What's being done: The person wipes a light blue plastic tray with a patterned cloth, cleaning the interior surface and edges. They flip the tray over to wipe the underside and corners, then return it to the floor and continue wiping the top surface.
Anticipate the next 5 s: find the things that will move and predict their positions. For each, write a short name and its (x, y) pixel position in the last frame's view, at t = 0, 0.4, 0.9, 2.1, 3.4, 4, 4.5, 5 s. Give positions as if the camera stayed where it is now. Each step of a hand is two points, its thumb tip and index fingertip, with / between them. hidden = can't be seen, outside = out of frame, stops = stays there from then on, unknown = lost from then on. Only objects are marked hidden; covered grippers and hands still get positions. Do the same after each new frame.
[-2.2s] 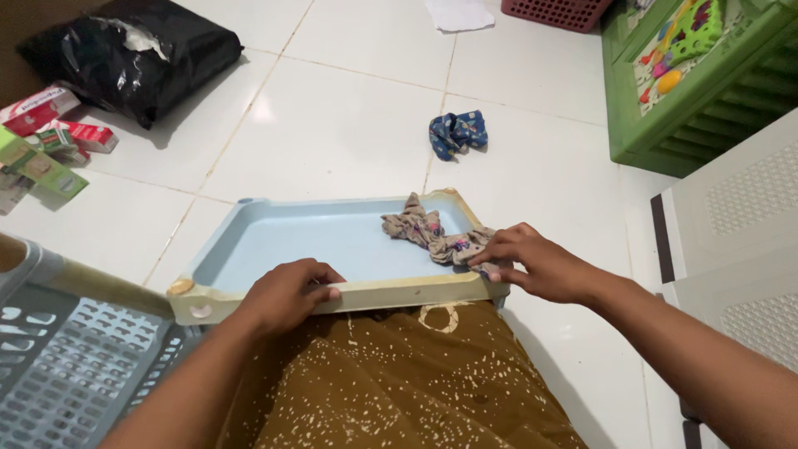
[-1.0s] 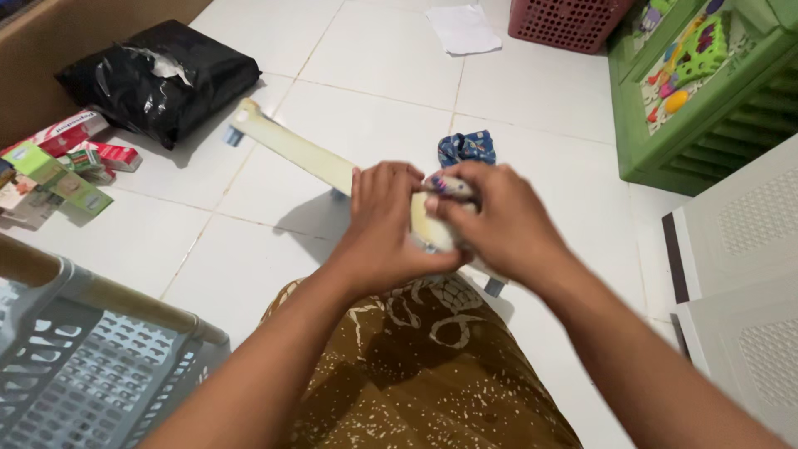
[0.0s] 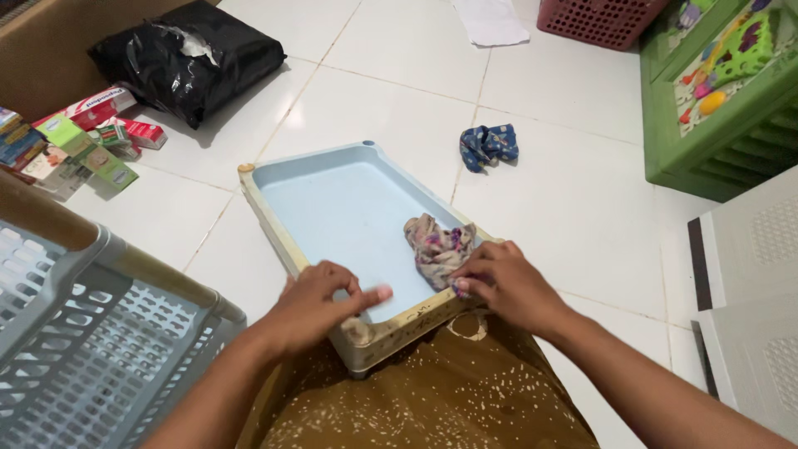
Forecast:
light blue plastic tray: (368, 249) (371, 247) (373, 240) (375, 239) (389, 243) (399, 247) (403, 262) (404, 255)
beige floral cloth: (440, 249) (459, 245) (417, 251) (409, 206) (420, 195) (398, 229) (406, 227) (397, 215)
left hand: (389, 310)/(355, 314) (386, 310)/(359, 328) (308, 223)/(309, 242) (399, 196)/(389, 211) (398, 269)/(394, 282) (336, 239)/(291, 238) (294, 206)/(300, 226) (296, 203)/(300, 223)
right hand: (463, 289)/(465, 283) (497, 239)/(492, 240) (392, 204)/(399, 213) (413, 182)/(412, 196) (414, 162)/(409, 158) (381, 200)/(385, 201) (350, 230)/(358, 214) (334, 204)/(324, 200)

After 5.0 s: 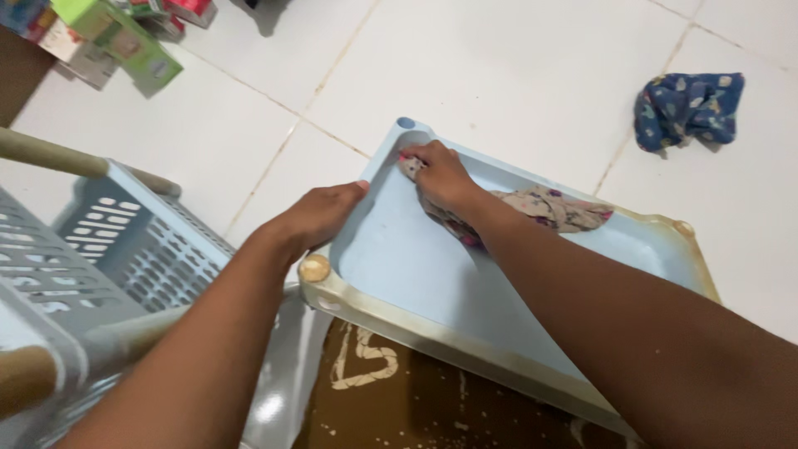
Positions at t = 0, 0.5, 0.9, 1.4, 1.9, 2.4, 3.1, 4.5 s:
beige floral cloth: (505, 208) (512, 208) (479, 236) (504, 222) (480, 232) (489, 216) (470, 209) (517, 216)
left hand: (363, 186)/(365, 201) (360, 183)/(356, 204) (356, 187)/(351, 204) (349, 181)/(345, 206) (339, 171)/(348, 195) (340, 173)/(347, 200) (344, 175)/(345, 202) (359, 187)/(350, 215)
right hand: (417, 170)/(403, 155) (416, 184)/(392, 158) (384, 283)/(338, 270) (466, 268)/(446, 269) (362, 228)/(355, 221) (391, 195)/(387, 187) (394, 164)/(397, 143) (484, 208)/(493, 191)

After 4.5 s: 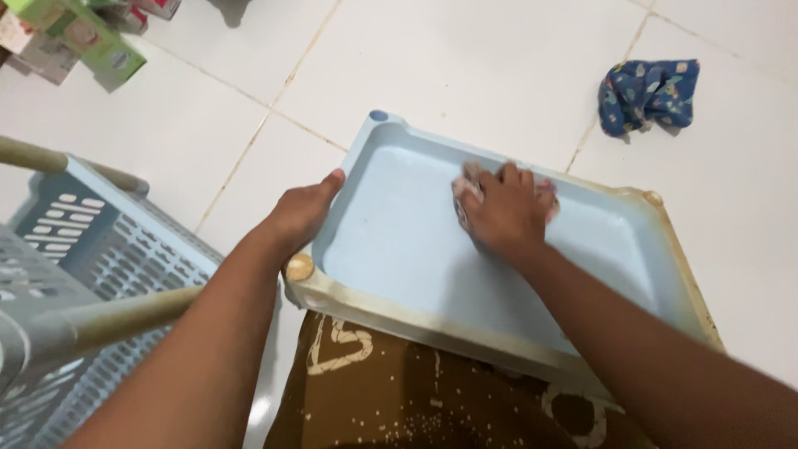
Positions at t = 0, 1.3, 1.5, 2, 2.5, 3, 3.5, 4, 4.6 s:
light blue plastic tray: (493, 256) (498, 259) (511, 273) (494, 265) (501, 267) (506, 265) (528, 260) (525, 284) (533, 289)
beige floral cloth: (499, 200) (482, 169) (470, 170) (600, 221) (466, 189) (550, 240) (497, 227) (460, 261) (600, 296)
left hand: (339, 174)/(332, 203) (347, 178)/(344, 209) (362, 180)/(354, 204) (345, 177)/(337, 205) (346, 182)/(338, 211) (348, 188)/(345, 212) (343, 208)/(346, 200) (328, 262)/(317, 220) (332, 283)/(310, 234)
right hand: (465, 193)/(475, 175) (478, 145)/(475, 142) (441, 154)/(433, 134) (601, 204)/(609, 208) (423, 184)/(422, 164) (548, 194)/(552, 225) (475, 230)/(481, 188) (487, 245)/(481, 241) (598, 293)/(566, 269)

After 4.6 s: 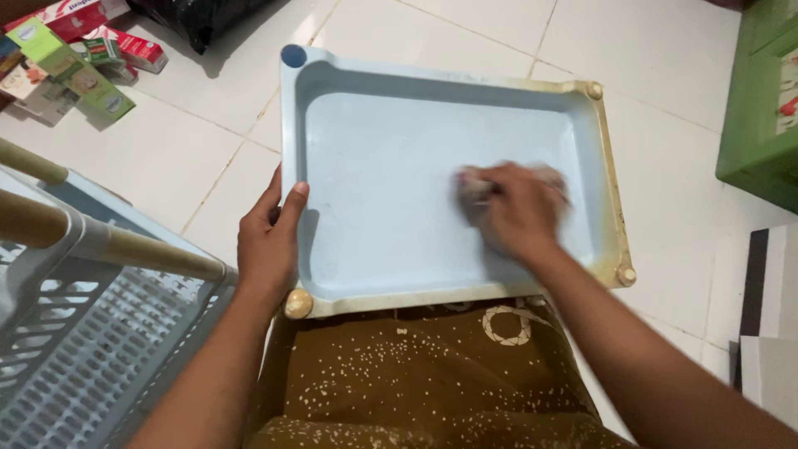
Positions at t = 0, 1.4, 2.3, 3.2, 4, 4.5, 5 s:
light blue plastic tray: (449, 190) (454, 187) (455, 179) (467, 167) (556, 151) (509, 155) (493, 161)
beige floral cloth: (499, 200) (482, 189) (553, 195) (581, 241) (662, 348) (571, 267) (459, 268)
left hand: (306, 190)/(286, 170) (312, 176)/(293, 157) (337, 169)/(314, 142) (356, 162)/(329, 127) (407, 123)/(385, 51) (372, 136)/(342, 84) (359, 145)/(329, 97)
right hand: (496, 196)/(474, 187) (482, 179)/(485, 172) (553, 156)/(565, 134) (569, 225)/(591, 213) (634, 302)/(626, 331) (564, 240)/(563, 248) (468, 268)/(449, 253)

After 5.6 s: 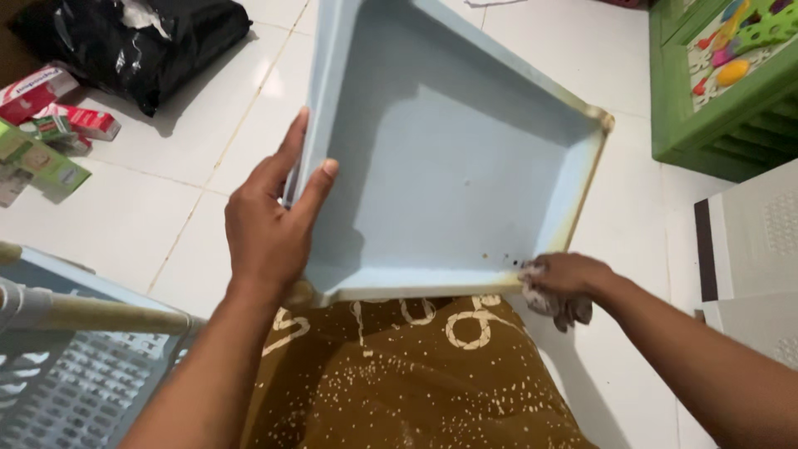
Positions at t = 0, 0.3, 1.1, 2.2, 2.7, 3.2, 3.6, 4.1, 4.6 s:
light blue plastic tray: (449, 168) (461, 156) (445, 161) (434, 161) (442, 161) (404, 169) (404, 137) (422, 170) (432, 185)
beige floral cloth: (555, 297) (600, 297) (578, 304) (521, 290) (548, 311) (504, 270) (501, 172) (444, 229) (433, 219)
left hand: (337, 169)/(305, 112) (343, 151)/(314, 91) (333, 154)/(301, 98) (325, 166)/(293, 121) (329, 167)/(297, 121) (285, 173)/(252, 158) (256, 209)/(273, 218) (276, 226)/(297, 249) (257, 185)/(255, 175)
right hand: (527, 278)/(529, 266) (577, 268)/(573, 272) (576, 278)/(557, 264) (498, 263)/(491, 264) (550, 294)/(539, 270) (509, 251)/(500, 233) (515, 167)/(518, 114) (458, 158)/(447, 159) (450, 157)/(447, 166)

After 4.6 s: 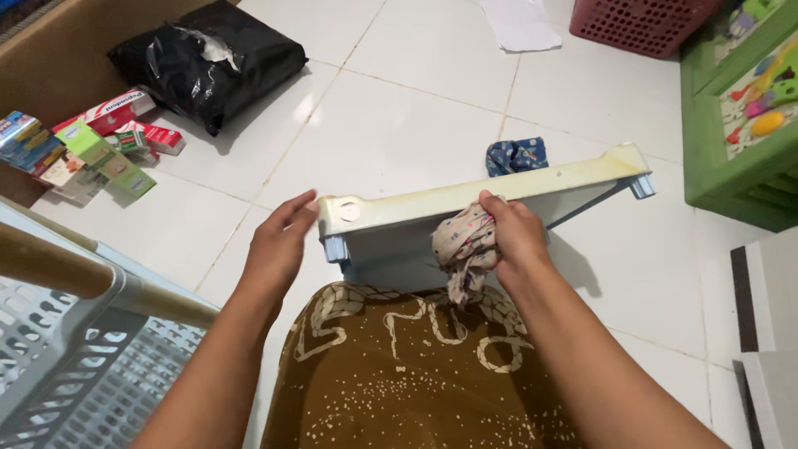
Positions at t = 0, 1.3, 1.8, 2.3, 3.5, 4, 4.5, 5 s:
light blue plastic tray: (468, 218) (464, 210) (468, 206) (462, 205) (468, 202) (461, 204) stops
beige floral cloth: (466, 249) (419, 219) (395, 227) (544, 199) (360, 234) (528, 212) (585, 207) (613, 225)
left hand: (317, 206)/(312, 198) (327, 203)/(319, 182) (328, 200)/(318, 180) (323, 197)/(316, 177) (326, 200)/(316, 181) (325, 195)/(318, 176) stops
right hand: (487, 194)/(483, 202) (419, 193)/(411, 181) (393, 194)/(389, 178) (548, 169)/(540, 153) (357, 198)/(350, 174) (543, 168)/(538, 152) (623, 151)/(624, 138) (612, 175)/(638, 175)

